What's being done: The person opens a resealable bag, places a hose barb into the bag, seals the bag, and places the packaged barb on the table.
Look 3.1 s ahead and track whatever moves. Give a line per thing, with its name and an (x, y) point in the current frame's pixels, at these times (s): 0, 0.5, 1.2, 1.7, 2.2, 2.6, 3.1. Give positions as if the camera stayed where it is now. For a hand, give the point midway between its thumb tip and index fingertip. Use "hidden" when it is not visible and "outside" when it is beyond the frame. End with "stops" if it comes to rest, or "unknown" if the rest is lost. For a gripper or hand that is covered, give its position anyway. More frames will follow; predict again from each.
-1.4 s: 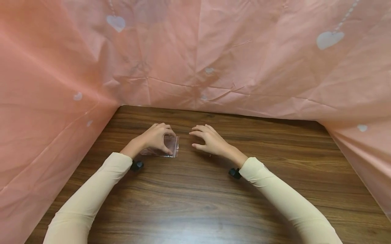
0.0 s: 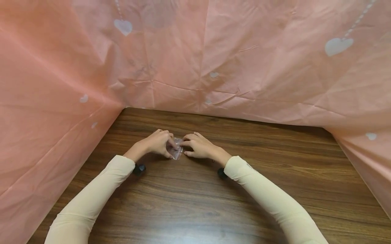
clear resealable plastic bag: (174, 149) (178, 142) (183, 140) (184, 139) (184, 137) (187, 133) (191, 126)
left hand: (179, 154) (182, 154) (185, 156) (186, 156) (188, 150) (189, 144) (196, 130)
right hand: (185, 149) (191, 151) (200, 152) (200, 151) (199, 146) (200, 140) (201, 125)

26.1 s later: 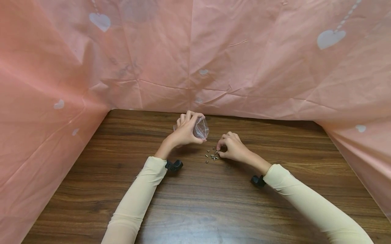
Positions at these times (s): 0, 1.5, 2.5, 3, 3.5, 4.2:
small metal hose barb: (218, 152) (219, 132) (215, 128) (213, 129) stops
right hand: (222, 153) (224, 134) (220, 130) (217, 130) (216, 130) (214, 132)

